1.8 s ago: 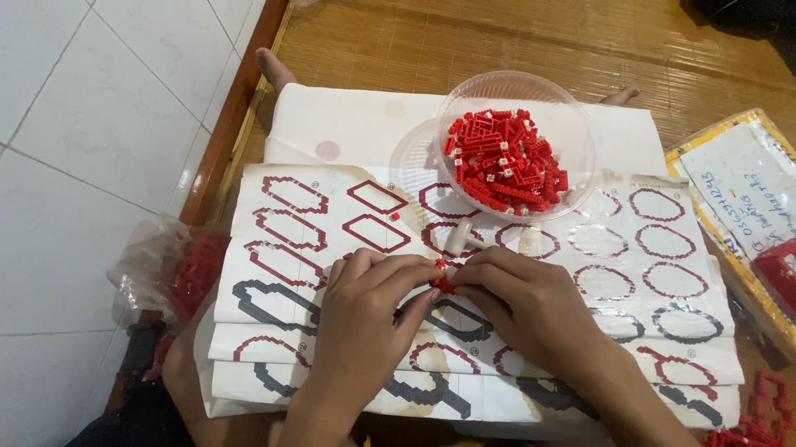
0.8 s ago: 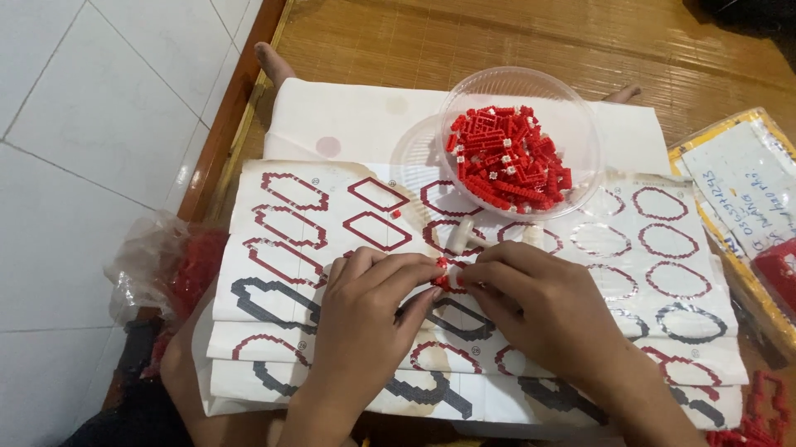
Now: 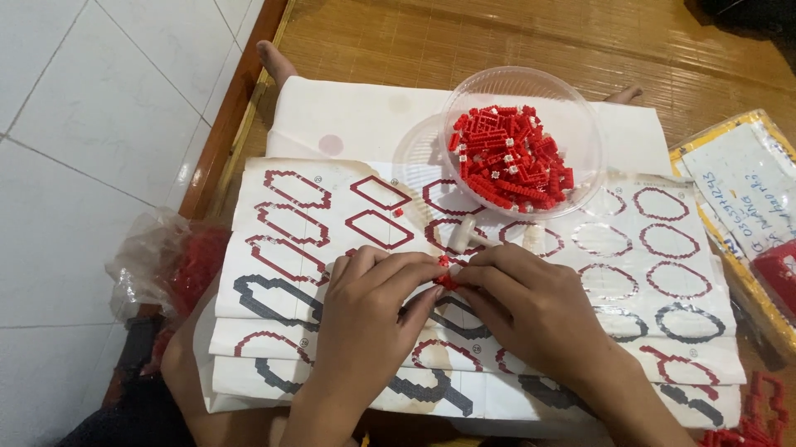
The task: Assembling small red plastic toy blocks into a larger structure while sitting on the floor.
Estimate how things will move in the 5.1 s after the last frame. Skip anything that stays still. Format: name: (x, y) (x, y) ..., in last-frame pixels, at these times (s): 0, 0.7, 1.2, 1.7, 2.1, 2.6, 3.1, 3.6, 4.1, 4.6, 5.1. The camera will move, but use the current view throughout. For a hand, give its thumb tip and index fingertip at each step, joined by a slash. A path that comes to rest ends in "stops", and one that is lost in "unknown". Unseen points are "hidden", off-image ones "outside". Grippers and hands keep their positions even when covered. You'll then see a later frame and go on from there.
small red block assembly: (445, 276) (445, 275) (444, 276) (444, 276) (446, 276) (446, 272) (446, 275) (414, 279) (423, 290) stops
tiny red block: (398, 212) (398, 212) (398, 212) (398, 212) (398, 212) (398, 212) (398, 212) (416, 241) (434, 271) hidden hidden
left hand: (438, 291)/(445, 265) (435, 291)/(444, 265) (436, 292)/(445, 266) (435, 291)/(443, 268) (433, 290)/(444, 269) (430, 295)/(445, 275) (439, 294)/(439, 282) (393, 302)/(399, 289) (422, 309)/(411, 266) (427, 307)/(425, 274) (427, 307)/(425, 275)
right hand: (461, 289)/(457, 275) (461, 289)/(457, 274) (466, 285)/(458, 274) (464, 286)/(457, 275) (462, 287)/(457, 281) (484, 303)/(473, 295) (526, 207)/(518, 194) (450, 233)/(418, 225) (443, 277)/(435, 265) (446, 276)/(434, 265) (449, 274)/(434, 266)

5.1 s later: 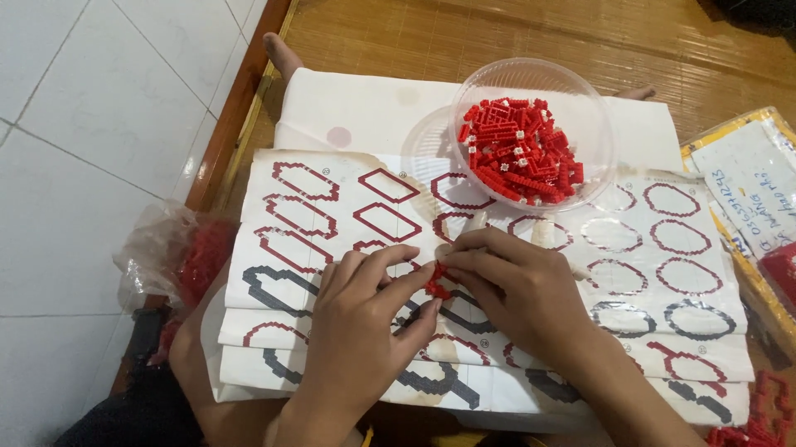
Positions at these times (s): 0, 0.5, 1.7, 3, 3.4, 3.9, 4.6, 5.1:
small red block assembly: (437, 282) (437, 282) (440, 281) (449, 269) (448, 261) (443, 230) (446, 228) (460, 218)
small white mallet: (478, 223) (478, 223) (478, 223) (476, 246) (473, 241) (465, 213) (566, 197) (596, 181)
left hand: (434, 300)/(433, 268) (435, 301)/(432, 270) (432, 304)/(435, 271) (449, 287)/(447, 250) (449, 274)/(447, 234) (443, 249)/(439, 214) (448, 244)/(441, 213) (463, 238)/(454, 206)
right hand: (456, 268)/(442, 259) (454, 268)/(441, 257) (477, 281)/(455, 265) (506, 267)/(482, 251) (505, 262)/(480, 243) (505, 240)/(473, 217) (577, 201)/(574, 179) (587, 220)/(609, 166)

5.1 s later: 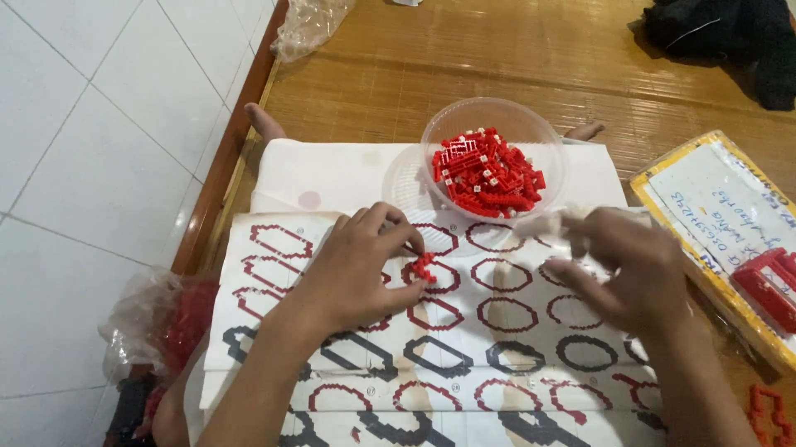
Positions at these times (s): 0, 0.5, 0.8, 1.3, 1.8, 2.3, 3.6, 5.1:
small red block assembly: (423, 267) (423, 268) (423, 268) (426, 264) (474, 270) stops
small white mallet: (537, 226) (481, 286) (471, 254) (456, 240) (486, 240) (493, 248) (498, 238) (490, 251)
clear plastic bowl of red blocks: (493, 163) (482, 151) (352, 172) stops
left hand: (426, 286)/(417, 256) (420, 165)/(417, 140) (291, 184)/(303, 162) (428, 287)/(420, 262) (471, 297)/(478, 270) (468, 290)/(461, 268) (463, 294)/(462, 264) (469, 287)/(460, 272)
right hand: (537, 261)/(550, 211) (500, 290)/(489, 277) (495, 269)/(477, 254) (484, 256)/(470, 240) (514, 260)/(502, 242) (517, 261)/(506, 249) (528, 255)/(516, 244) (516, 266)/(510, 259)

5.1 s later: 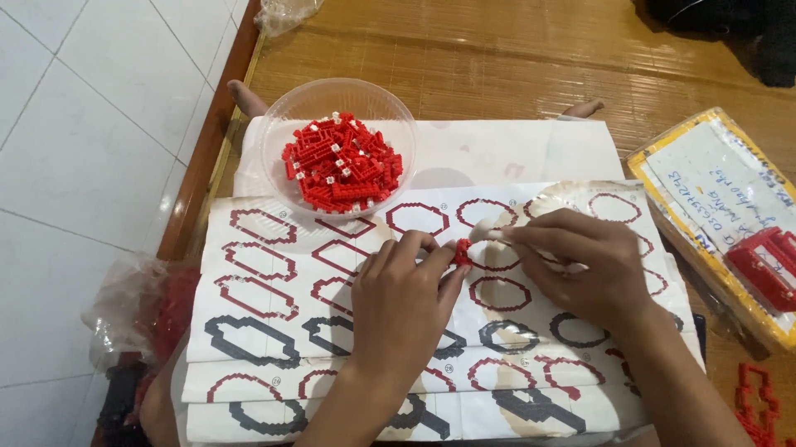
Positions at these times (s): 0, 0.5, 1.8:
small white mallet: (484, 232) (491, 194) hidden
clear plastic bowl of red blocks: (340, 150) (340, 150) (394, 150)
right hand: (511, 247)/(504, 240) (518, 213)/(516, 200) (457, 193)/(451, 182)

